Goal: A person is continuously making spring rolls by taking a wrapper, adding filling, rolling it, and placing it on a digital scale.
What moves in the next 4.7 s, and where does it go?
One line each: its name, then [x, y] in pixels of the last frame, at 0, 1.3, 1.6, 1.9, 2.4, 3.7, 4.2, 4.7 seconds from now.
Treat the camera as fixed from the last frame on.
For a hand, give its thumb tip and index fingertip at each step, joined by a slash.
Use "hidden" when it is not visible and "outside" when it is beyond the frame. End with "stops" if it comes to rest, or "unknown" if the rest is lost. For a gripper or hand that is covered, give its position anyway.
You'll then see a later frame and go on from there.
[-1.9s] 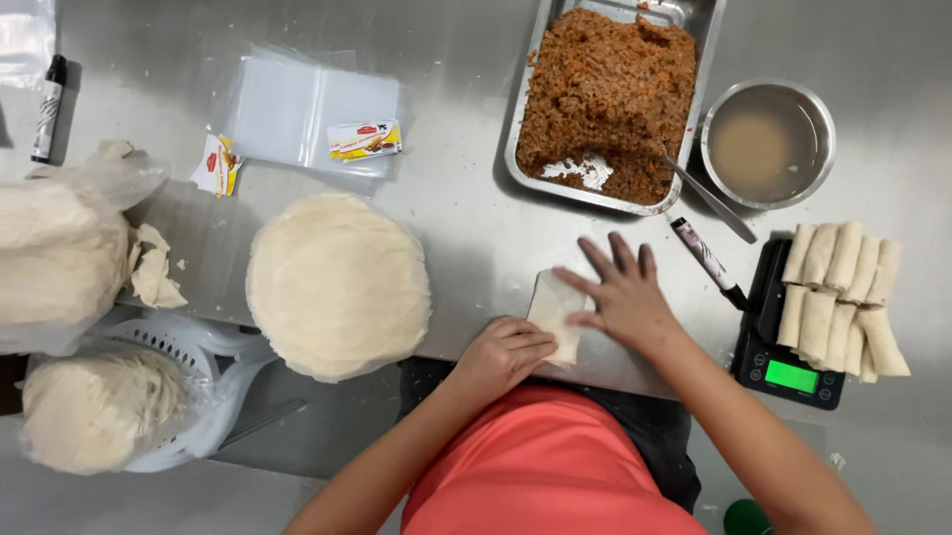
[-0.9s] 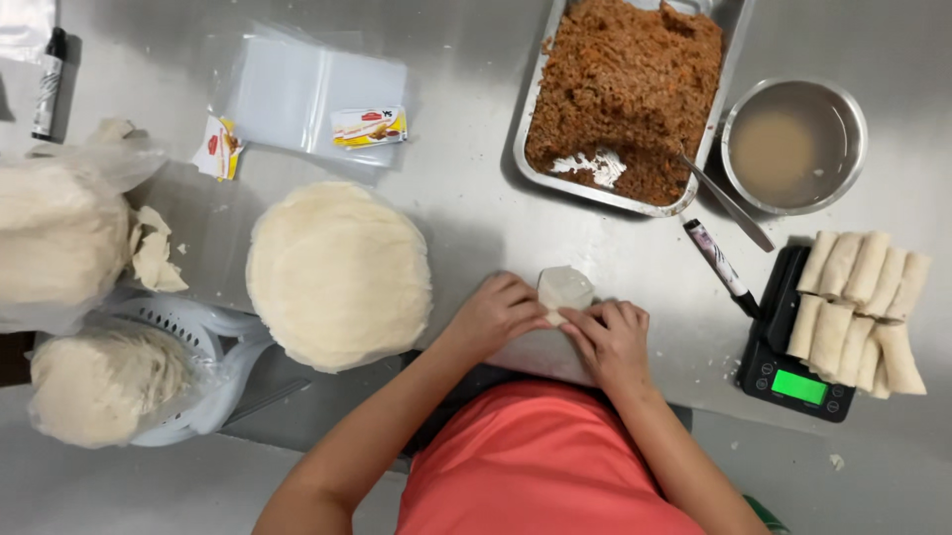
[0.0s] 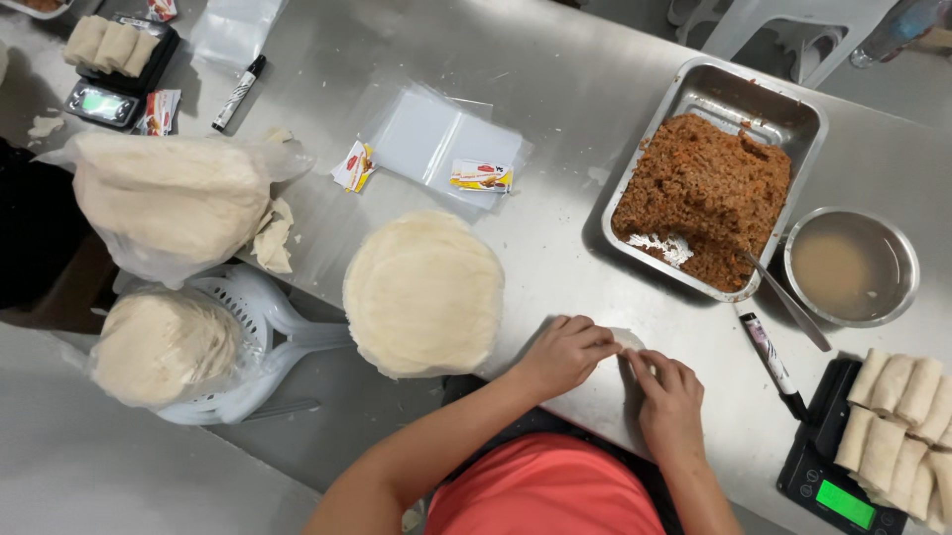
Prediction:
spring roll (first): [625, 346] [938, 475] [933, 473] [908, 471] [929, 479] stops
spring roll wrapper / roll (second): hidden [487, 315] [622, 320] [627, 328] [615, 353] [624, 320] [613, 321] [613, 324]
metal fork: [781, 294] [781, 294] [781, 294] [781, 294] [795, 301] [718, 283] [640, 364] [644, 353]
left hand: [605, 353]/[618, 346] [475, 296]/[480, 296] [495, 305]/[494, 289] [590, 372]/[598, 360] [580, 401]/[572, 389] [588, 272]/[587, 258] [585, 374]/[581, 363] [588, 374]/[584, 370]
right hand: [656, 394]/[627, 353] [934, 498]/outside [899, 475]/[936, 471] [899, 463]/[940, 472] [800, 364]/[823, 352] [751, 313]/[732, 296] [676, 396]/[656, 373] [683, 387]/[656, 359]

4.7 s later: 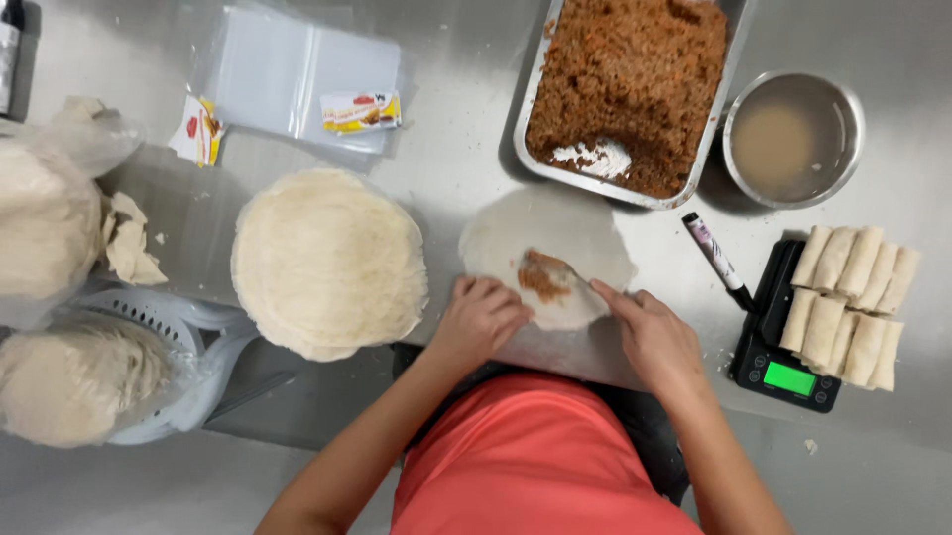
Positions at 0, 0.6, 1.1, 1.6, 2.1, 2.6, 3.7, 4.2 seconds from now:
spring roll wrapper / roll (second): [546, 259] [548, 251] [547, 259] [580, 280] [562, 278] [587, 283] [561, 309] [563, 305]
metal fork: [583, 282] [689, 213] stops
left hand: [528, 319]/[524, 314] [551, 282]/[550, 263] [509, 273]/[507, 260] [583, 212]/[580, 208] [503, 304]/[516, 289] [572, 326]/[586, 319] [549, 355]/[567, 344] [564, 349]/[567, 340]
right hand: [625, 312]/[596, 287] [561, 287]/[553, 262] [530, 296]/[524, 280] [540, 321]/[524, 306] [535, 304]/[539, 290] [628, 334]/[626, 325] [601, 358]/[608, 278] [556, 381]/[572, 324]

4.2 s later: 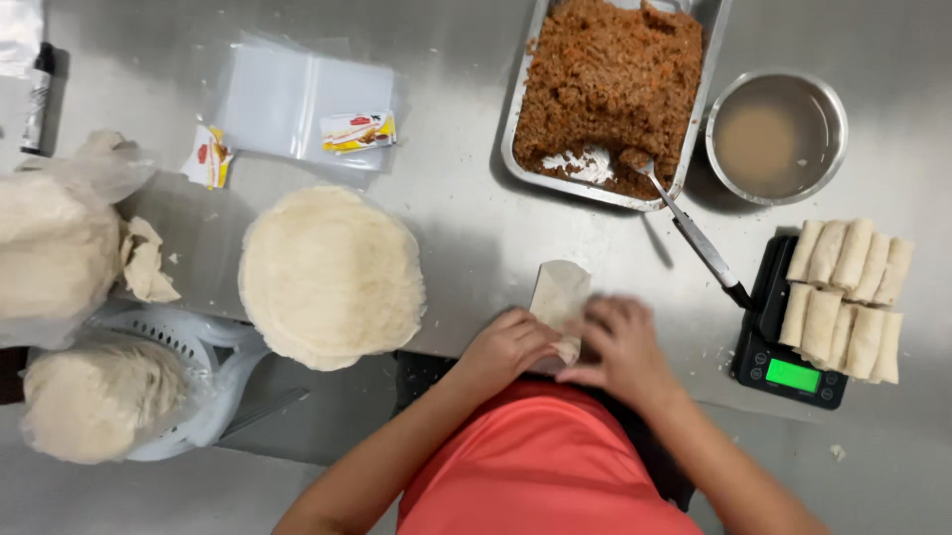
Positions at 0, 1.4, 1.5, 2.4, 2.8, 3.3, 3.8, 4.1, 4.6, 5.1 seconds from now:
spring roll wrapper / roll (second): [561, 309] [566, 291] [567, 286] [641, 345] [816, 330] [820, 332] [831, 323] [836, 324] [844, 327] [844, 327]
left hand: [560, 351]/[564, 342] [556, 276]/[552, 267] [556, 307]/[563, 294] [628, 347]/[631, 313] [550, 321]/[558, 310] [414, 312]/[398, 258] [419, 281]/[405, 252] [419, 279]/[407, 254] [416, 282]/[405, 254] [404, 302]/[404, 296]
right hand: [556, 384]/[570, 328] [589, 290]/[589, 276] [592, 320]/[570, 296] [658, 367]/[661, 347] [825, 343]/[854, 338] [848, 435]/[852, 441] [796, 323]/[856, 310] [825, 328]/[853, 320] [859, 341]/[880, 329] [826, 425]/[831, 378]

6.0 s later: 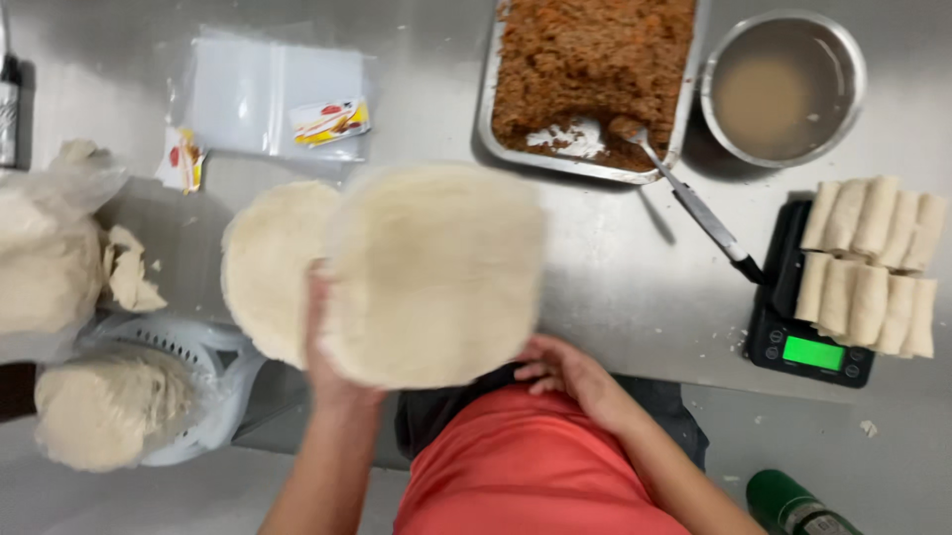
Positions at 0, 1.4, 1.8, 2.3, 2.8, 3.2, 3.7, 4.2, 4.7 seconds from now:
spring roll wrapper / roll (third): hidden hidden hidden hidden [575, 266] [566, 292] [493, 293] [227, 409] [542, 280]
thin stack of round wrappers: [434, 275] [508, 266] [528, 291] [522, 297] [517, 304] [551, 306] [545, 299] [500, 262] [315, 269]
left hand: [322, 265]/[344, 255] [542, 336]/[534, 333] [569, 368]/[553, 338] [569, 330]/[554, 281] [533, 272]/[546, 236] [524, 256]/[530, 245] [414, 278]/[425, 274] [214, 422]/[240, 405] [538, 231]/[527, 167]
right hand: [573, 355]/[527, 339] outside/[918, 380] [587, 345]/[583, 329] [562, 306]/[582, 281] [586, 296]/[593, 272] [616, 272]/[606, 260] [631, 265]/[634, 288] [584, 219]/[585, 205] [697, 192]/[689, 164]

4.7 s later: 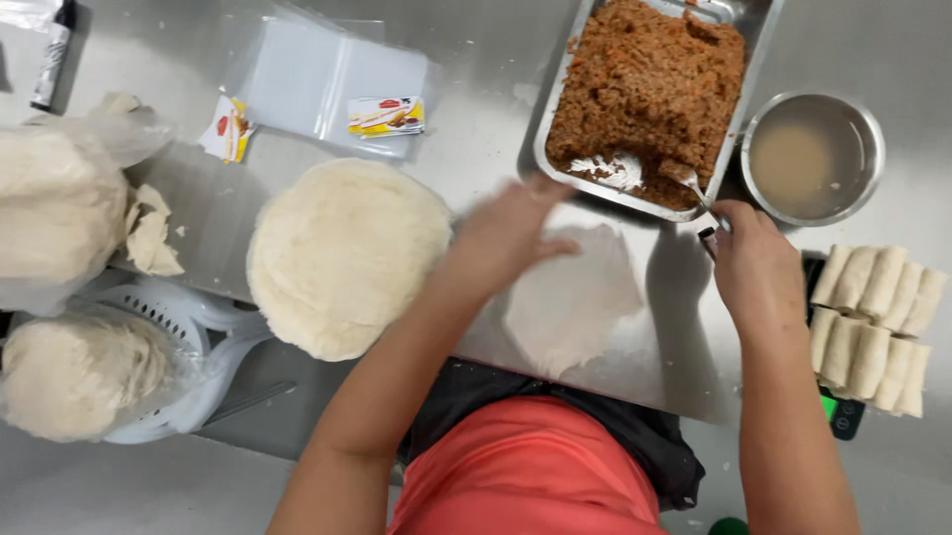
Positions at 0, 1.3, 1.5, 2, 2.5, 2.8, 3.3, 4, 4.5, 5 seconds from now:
spring roll wrapper / roll (third): [573, 297] [590, 292] [590, 291] [588, 293] [595, 285] [582, 291] [601, 291] [614, 291] [600, 285] [596, 281]
metal fork: [714, 213] [620, 351] [628, 354] [644, 246] [732, 238] stops
left hand: [576, 250]/[572, 189] [559, 356]/[550, 352] [555, 356]/[553, 348] [561, 355]/[556, 353] [576, 292]/[574, 282] [566, 341]/[563, 329] [594, 273]/[594, 257] [583, 328]/[601, 324] [573, 302]/[593, 264] [580, 315]/[599, 303]
right hand: [723, 235]/[718, 209] [648, 375]/[627, 355] [656, 380]/[639, 364] [667, 284]/[652, 255] [621, 271]/[622, 255] [580, 350]/[567, 328] [546, 323]/[543, 319] [573, 334]/[592, 272] [589, 328]/[601, 298] [802, 272]/[782, 204]

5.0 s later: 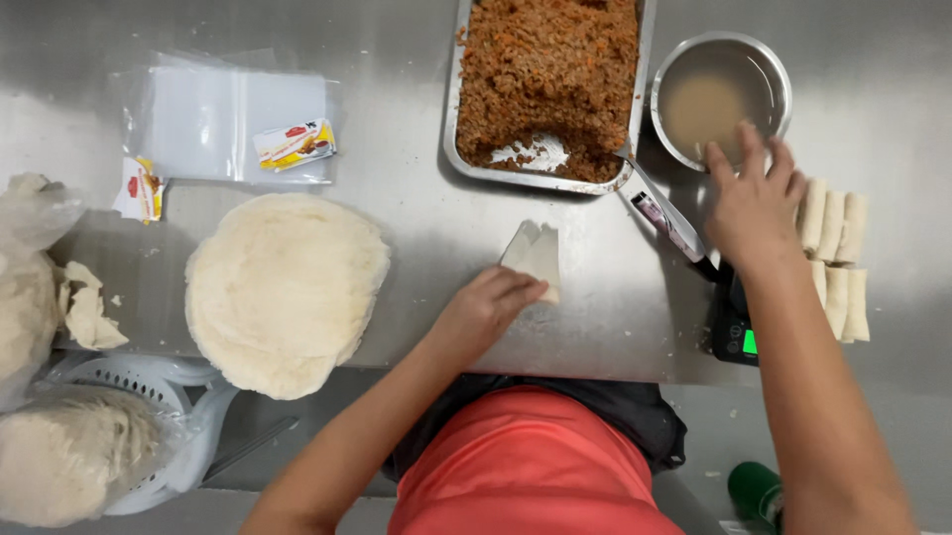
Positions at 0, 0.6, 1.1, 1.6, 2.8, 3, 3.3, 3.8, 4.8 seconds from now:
spring roll wrapper / roll (third): [533, 265] [535, 316] [532, 310] [531, 300] [537, 276] [536, 294] [561, 331] [855, 255] hidden
thin stack of round wrappers: [286, 293] [286, 293] [286, 293] [286, 293] [286, 293] [286, 293] [286, 293] [286, 293] [478, 278]
left hand: [527, 301]/[543, 285] [535, 360]/[539, 355] [528, 340]/[522, 331] [531, 311]/[517, 300] [526, 290]/[531, 271] [527, 304]/[529, 286] [555, 343]/[553, 319] [499, 308]/[503, 295] [514, 315]/[524, 312]
right hand: [739, 214]/[709, 149] [540, 335]/[522, 278] [543, 342]/[543, 331] [536, 318]/[535, 300] [554, 294]/[543, 267] [550, 308]/[543, 286] [562, 348]/[560, 312] [867, 270]/[867, 239] [588, 314]/[544, 290]

